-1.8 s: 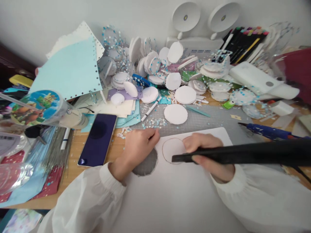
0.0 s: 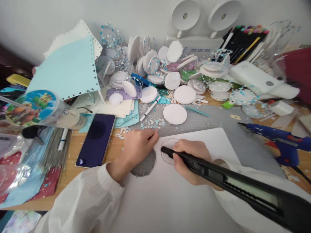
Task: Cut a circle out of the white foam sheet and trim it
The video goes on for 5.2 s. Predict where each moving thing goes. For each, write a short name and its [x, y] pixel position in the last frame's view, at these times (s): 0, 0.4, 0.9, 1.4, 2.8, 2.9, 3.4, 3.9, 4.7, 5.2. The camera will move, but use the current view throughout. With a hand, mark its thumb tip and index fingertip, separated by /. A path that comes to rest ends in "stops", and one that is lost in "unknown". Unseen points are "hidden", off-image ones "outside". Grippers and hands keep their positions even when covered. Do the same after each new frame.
black utility knife: hidden [238, 157] [224, 130] [257, 126] [218, 125] [219, 127] [218, 126] [220, 124] [224, 132] [236, 120]
white foam sheet: [177, 186] [177, 187] [176, 188] [182, 196] [180, 188] stops
left hand: [157, 131]/[145, 143] [156, 131]/[146, 143] [157, 130]/[145, 142] [162, 144]/[156, 150] stops

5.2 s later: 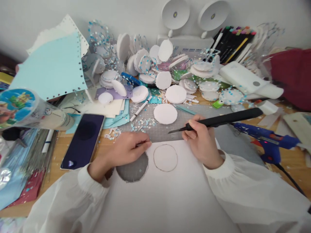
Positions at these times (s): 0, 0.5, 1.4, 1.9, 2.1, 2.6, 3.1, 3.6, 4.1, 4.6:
black utility knife: [220, 120] [208, 132] [186, 121] [211, 132] [213, 135] [201, 163] [189, 162] [194, 166] [192, 165] [195, 166]
left hand: [151, 143]/[142, 151] [151, 144]/[144, 149] [151, 144]/[143, 150] [148, 145]/[144, 150] [147, 147]/[145, 151] [146, 147]/[140, 149] [143, 146]/[138, 150] stops
right hand: [187, 122]/[193, 129] [173, 138]/[174, 137] [166, 140]/[169, 132] [181, 127]/[188, 133] [183, 125]/[178, 125] [161, 143]/[166, 140] [154, 149]/[157, 145] [156, 151]/[159, 149] [156, 151]/[158, 150] [156, 153]/[161, 155]

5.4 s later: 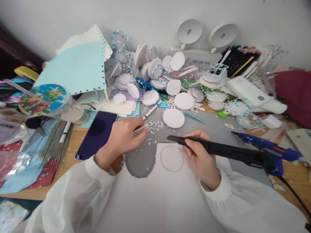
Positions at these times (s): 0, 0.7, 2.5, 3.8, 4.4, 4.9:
black utility knife: [221, 150] [234, 149] [252, 158] hidden [229, 160] [221, 157]
white foam sheet: [169, 190] [169, 190] [173, 185] [176, 184] [174, 186] [173, 187]
small white foam offcut strip: [140, 129] [152, 123] hidden hidden hidden hidden
left hand: [145, 128]/[141, 131] [151, 126]/[150, 129] [170, 147]/[164, 146] [170, 140]/[161, 152] [166, 153]/[156, 155] [165, 155]/[156, 155]
right hand: [187, 139]/[188, 140] [194, 135]/[195, 135] [204, 134]/[205, 134] unknown

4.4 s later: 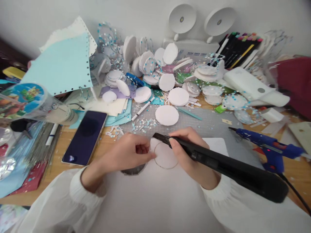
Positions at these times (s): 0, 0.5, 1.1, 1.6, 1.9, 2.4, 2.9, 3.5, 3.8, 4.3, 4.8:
black utility knife: [219, 162] [211, 158] [204, 153] [204, 154] [202, 154] [208, 160] [207, 160] [202, 155] [205, 155] [206, 155] [204, 152]
left hand: [155, 154]/[145, 156] [155, 156]/[145, 157] [154, 156]/[145, 156] [155, 156]/[145, 156] [154, 156]/[145, 156] [154, 155]/[144, 159] [154, 157]/[142, 162] [153, 159]/[142, 163] [153, 157]/[142, 162] [153, 157]/[142, 163] [152, 152]/[137, 160]
right hand: [171, 141]/[171, 138] [166, 139]/[167, 137] [163, 138]/[166, 138] [163, 139]/[166, 139] [162, 139]/[166, 141] [165, 142]/[169, 146] [165, 142]/[167, 146] [161, 141]/[165, 144] [164, 142]/[167, 146] [164, 141]/[167, 145] [163, 143]/[167, 148]

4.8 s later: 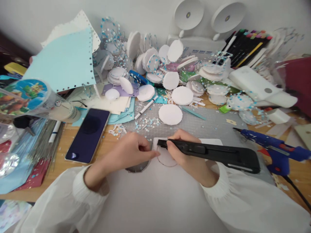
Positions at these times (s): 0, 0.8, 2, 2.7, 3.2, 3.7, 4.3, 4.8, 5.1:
black utility knife: [210, 152] [236, 158] [244, 161] [249, 149] [241, 141] [235, 134] [233, 136] [229, 136] [228, 135]
left hand: [156, 151]/[141, 159] [157, 138]/[153, 144] [161, 138]/[163, 130] [165, 141]/[166, 138] [164, 149]/[155, 150] stops
right hand: [168, 142]/[171, 147] [189, 132]/[189, 133] [204, 133]/[204, 129] [202, 129]/[200, 123] unknown

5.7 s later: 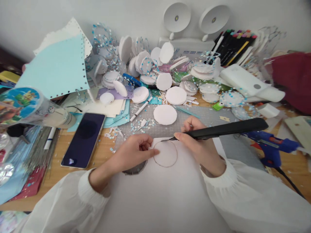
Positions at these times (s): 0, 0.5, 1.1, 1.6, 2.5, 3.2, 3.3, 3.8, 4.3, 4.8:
black utility knife: [218, 131] [219, 132] [220, 135] [223, 139] [241, 134] [236, 138] [235, 138] [230, 137] [230, 138] [232, 137]
right hand: [176, 132]/[191, 133] [177, 131]/[193, 134] [178, 132]/[191, 137] [179, 133]/[192, 140] [194, 128]/[195, 135] [186, 130]/[190, 136] [185, 130]/[190, 136] [183, 131]/[187, 138] [183, 132]/[194, 143] [186, 130]/[199, 143]

